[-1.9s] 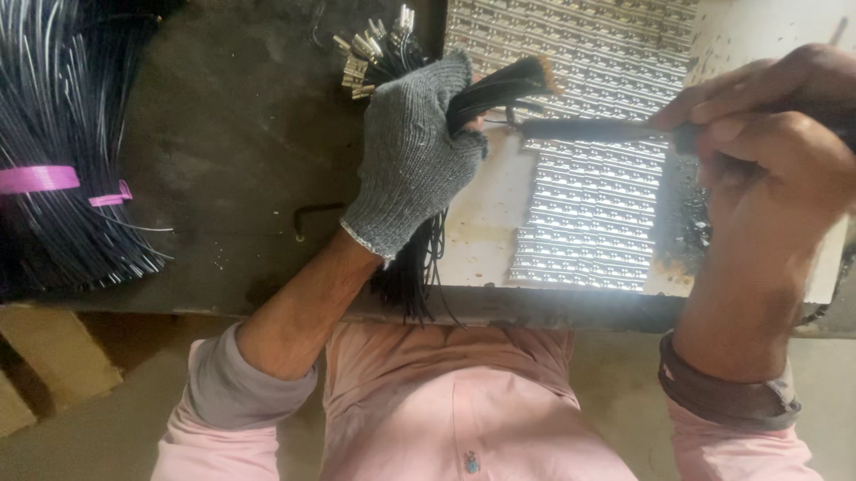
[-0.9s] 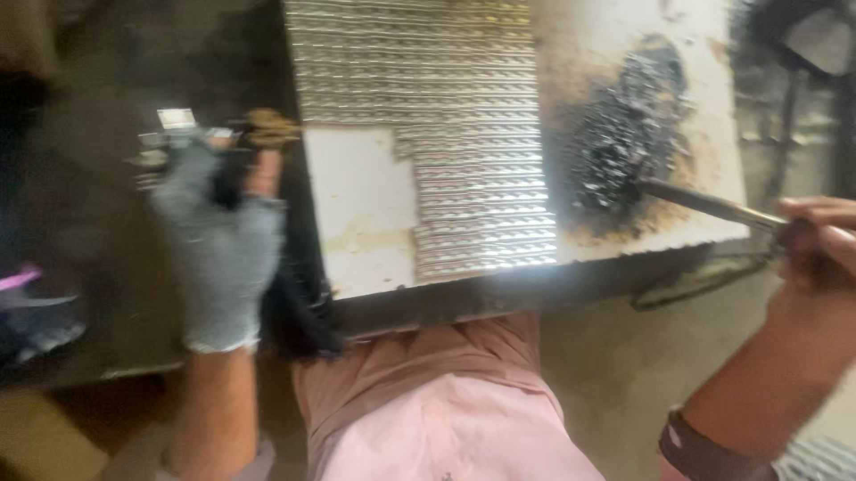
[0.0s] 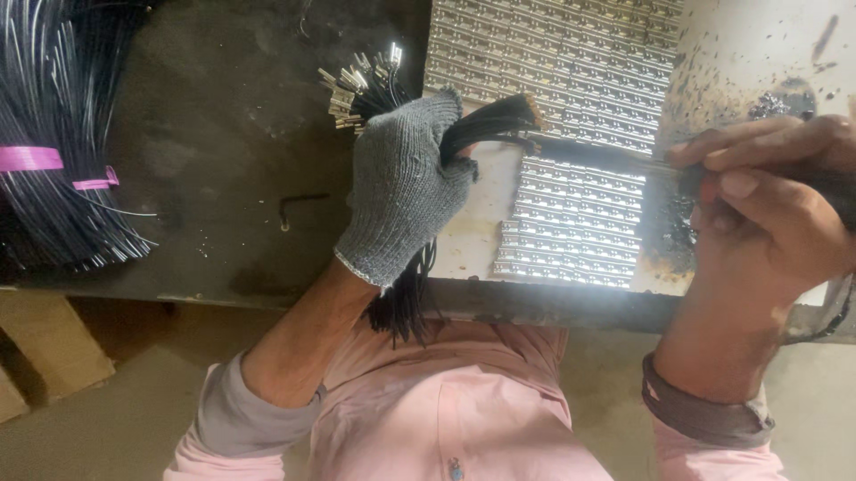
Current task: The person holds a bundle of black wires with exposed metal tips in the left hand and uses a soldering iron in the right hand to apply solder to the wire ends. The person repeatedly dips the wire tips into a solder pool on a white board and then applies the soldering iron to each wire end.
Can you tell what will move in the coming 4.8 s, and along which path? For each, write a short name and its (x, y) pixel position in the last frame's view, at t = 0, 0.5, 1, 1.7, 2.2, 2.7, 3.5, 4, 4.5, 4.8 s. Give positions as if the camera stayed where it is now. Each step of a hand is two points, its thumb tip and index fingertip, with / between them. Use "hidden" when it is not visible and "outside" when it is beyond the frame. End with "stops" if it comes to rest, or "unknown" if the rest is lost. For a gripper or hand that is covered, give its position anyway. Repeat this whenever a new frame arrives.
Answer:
bundle of black wires with metal terminals: (415, 163) (420, 164) (420, 161) (363, 173) (420, 151) (431, 152) (439, 149) (396, 155) (313, 107) (346, 108)
soldering iron: (695, 172) (666, 241) (841, 203) outside (723, 186) (691, 148) (737, 154) outside (832, 275) (688, 165)
left hand: (472, 142)/(460, 140) (475, 151)/(464, 141) (472, 147)/(461, 139) (391, 128)/(389, 137) (478, 109)/(466, 115) (487, 119)/(470, 122) (484, 126)/(471, 109) (448, 97)/(440, 104) (338, 49)/(336, 48) (392, 69)/(392, 69)
right hand: (750, 181)/(731, 197) (655, 222)/(639, 219) outside/(842, 245) outside (783, 191)/(770, 223) (749, 152)/(729, 177) (772, 171)/(742, 166) outside (849, 300)/(829, 311) (757, 170)/(737, 204)

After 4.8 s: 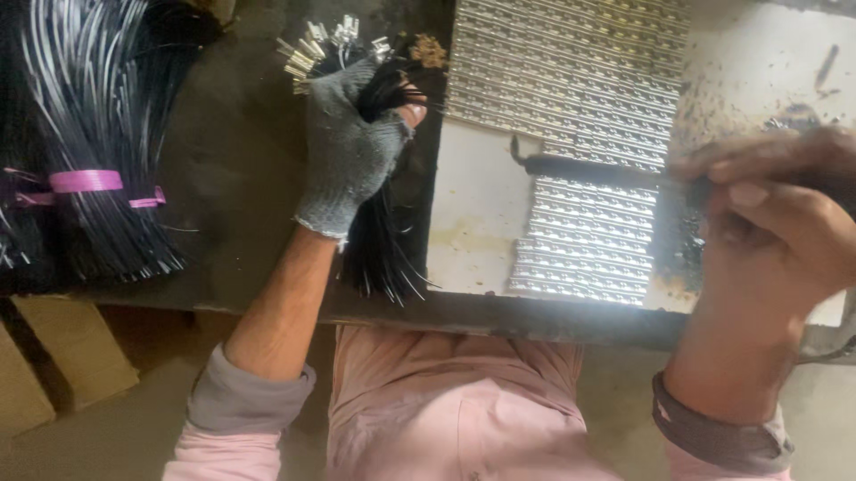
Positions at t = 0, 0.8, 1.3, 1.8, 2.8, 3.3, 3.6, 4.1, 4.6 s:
bundle of black wires with metal terminals: (372, 134) (381, 134) (381, 134) (367, 134) (394, 175) (395, 172) (393, 174) (323, 122) (380, 144)
soldering iron: (695, 187) (614, 103) (598, 119) outside (677, 254) (648, 232) (832, 245) outside (790, 255)
left hand: (416, 99)/(415, 99) (426, 92)/(421, 96) (419, 93)/(420, 96) (415, 97)/(410, 86) (450, 152)/(441, 151) (465, 146)/(443, 153) (452, 154)/(448, 149) (342, 75)/(336, 86) (424, 100)/(420, 100)
right hand: (763, 192)/(744, 224) (670, 84)/(656, 126) (589, 94)/(570, 99) outside (715, 264)/(712, 268) (665, 199)/(664, 210) (839, 280)/(819, 282) outside (829, 279)/(804, 287)

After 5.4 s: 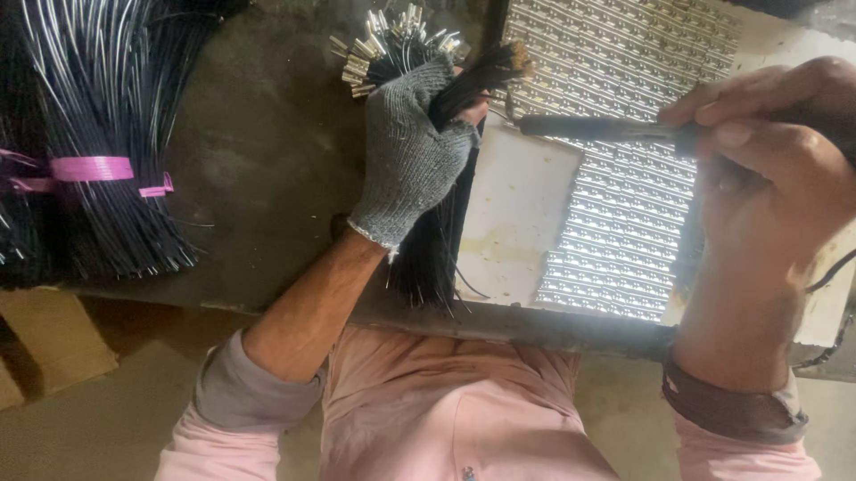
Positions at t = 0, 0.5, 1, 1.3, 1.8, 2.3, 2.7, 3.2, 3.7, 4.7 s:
bundle of black wires with metal terminals: (425, 136) (427, 136) (418, 136) (390, 120) (433, 143) (439, 141) (441, 143) (438, 145) (395, 145) (451, 154)
soldering iron: (689, 136) (676, 132) (832, 301) outside (800, 271) (709, 153) (688, 204) outside outside (722, 170)
left hand: (482, 98)/(475, 101) (481, 99)/(478, 97) (458, 94)/(450, 89) (431, 64)/(421, 75) (492, 108)/(490, 108) (503, 108)/(492, 105) (498, 107)/(496, 104) (500, 105)/(493, 108) (426, 85)/(422, 81) (522, 127)/(499, 137)
right hand: (751, 139)/(728, 154) (725, 126)/(705, 136) unknown

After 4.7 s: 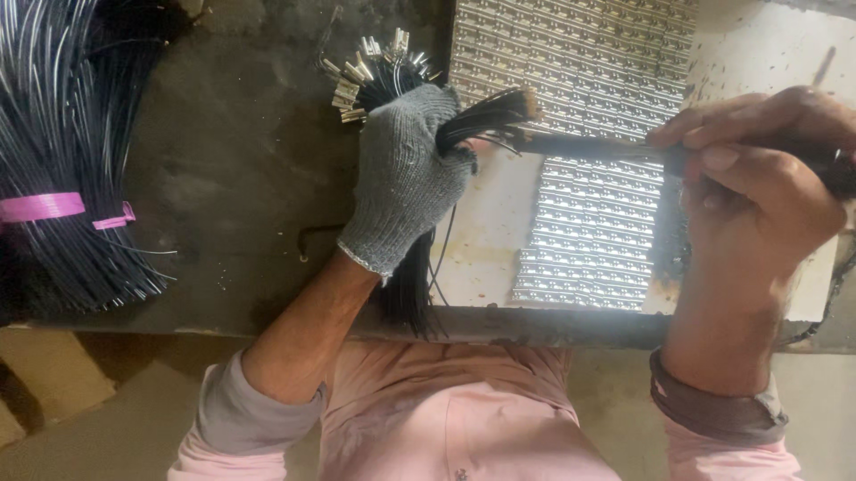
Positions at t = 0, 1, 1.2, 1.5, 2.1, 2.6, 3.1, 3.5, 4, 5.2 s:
bundle of black wires with metal terminals: (415, 160) (412, 163) (404, 164) (352, 186) (377, 171) (418, 163) (432, 160) (433, 158) stops
soldering iron: (682, 156) (841, 231) outside outside (849, 328) (740, 208) (703, 160) (713, 154) stops
left hand: (483, 128)/(461, 140) (475, 133)/(456, 138) (464, 124)/(446, 140) (373, 130)/(383, 141) (424, 109)/(419, 118) (483, 120)/(480, 125) (491, 121)/(480, 131) (495, 114)/(480, 117) (487, 110)/(477, 110) (484, 105)/(477, 105)
right hand: (740, 146)/(720, 184) outside unknown

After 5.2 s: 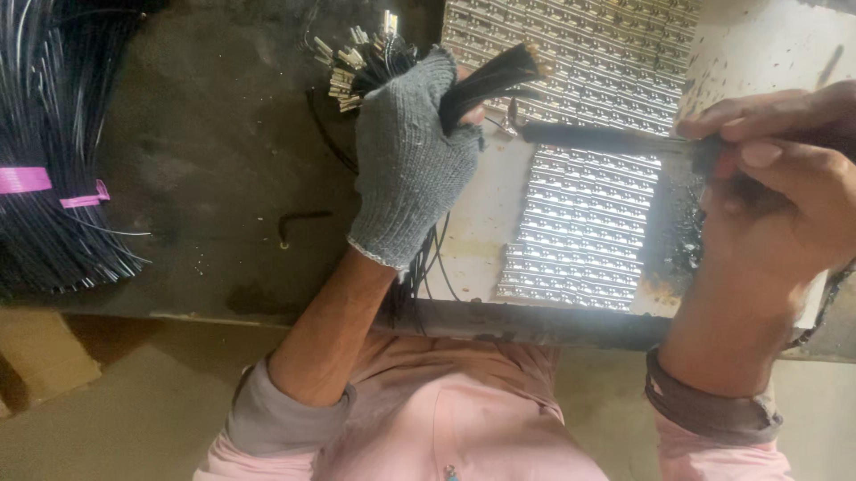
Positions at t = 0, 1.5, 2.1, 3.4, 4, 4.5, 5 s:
bundle of black wires with metal terminals: (417, 140) (367, 166) (412, 182) (431, 153) (434, 157) (429, 155) (293, 118)
soldering iron: (705, 152) outside (815, 315) (723, 181) (710, 219) outside outside
left hand: (476, 92)/(468, 93) (411, 102)/(407, 104) (471, 140)/(460, 143) (497, 110)/(485, 112) (487, 116)/(480, 125) (484, 116)/(475, 127) (319, 54)/(305, 54)
right hand: (776, 155)/(751, 170) outside (838, 330)/(828, 325) (777, 181)/(762, 217) (703, 181)/(671, 174) outside outside

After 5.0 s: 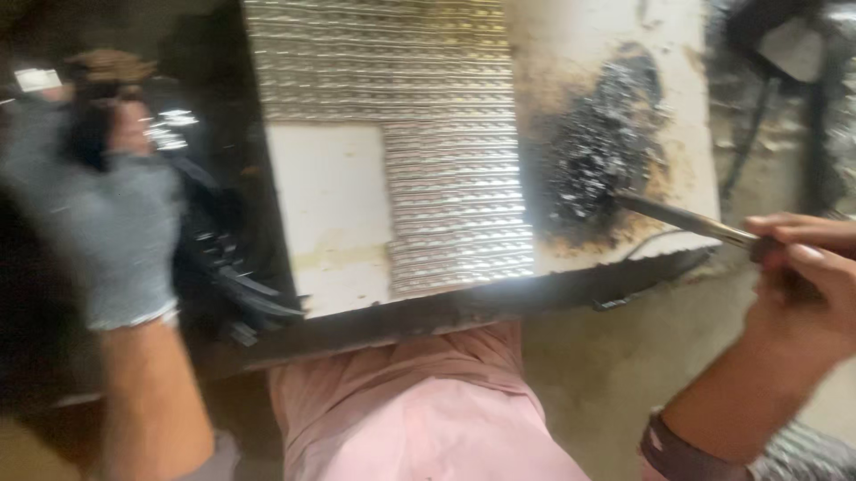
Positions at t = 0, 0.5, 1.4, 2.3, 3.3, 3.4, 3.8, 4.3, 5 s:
bundle of black wires with metal terminals: (134, 180) (182, 171) (216, 164) (202, 162) (200, 169) (211, 165) (232, 164) (239, 168) (193, 170)
soldering iron: (762, 247) (585, 142) (416, 60) (788, 160) (626, 144) (538, 113) (426, 79) (424, 93) (773, 165)
left hand: (137, 116)/(127, 119) (228, 112)/(220, 105) (246, 107)/(246, 102) (231, 112)/(225, 110) (244, 103)/(240, 109) (258, 104)/(252, 113) (281, 106)/(266, 128) (288, 112)/(268, 137) (222, 115)/(227, 104)
right hand: (794, 260)/(777, 270) (620, 153)/(612, 168) (451, 16)/(456, 68) outside/(837, 238) (645, 154)/(638, 171) (574, 112)/(573, 136) (443, 50)/(460, 85) (445, 59)/(455, 103) (805, 236)/(791, 238)

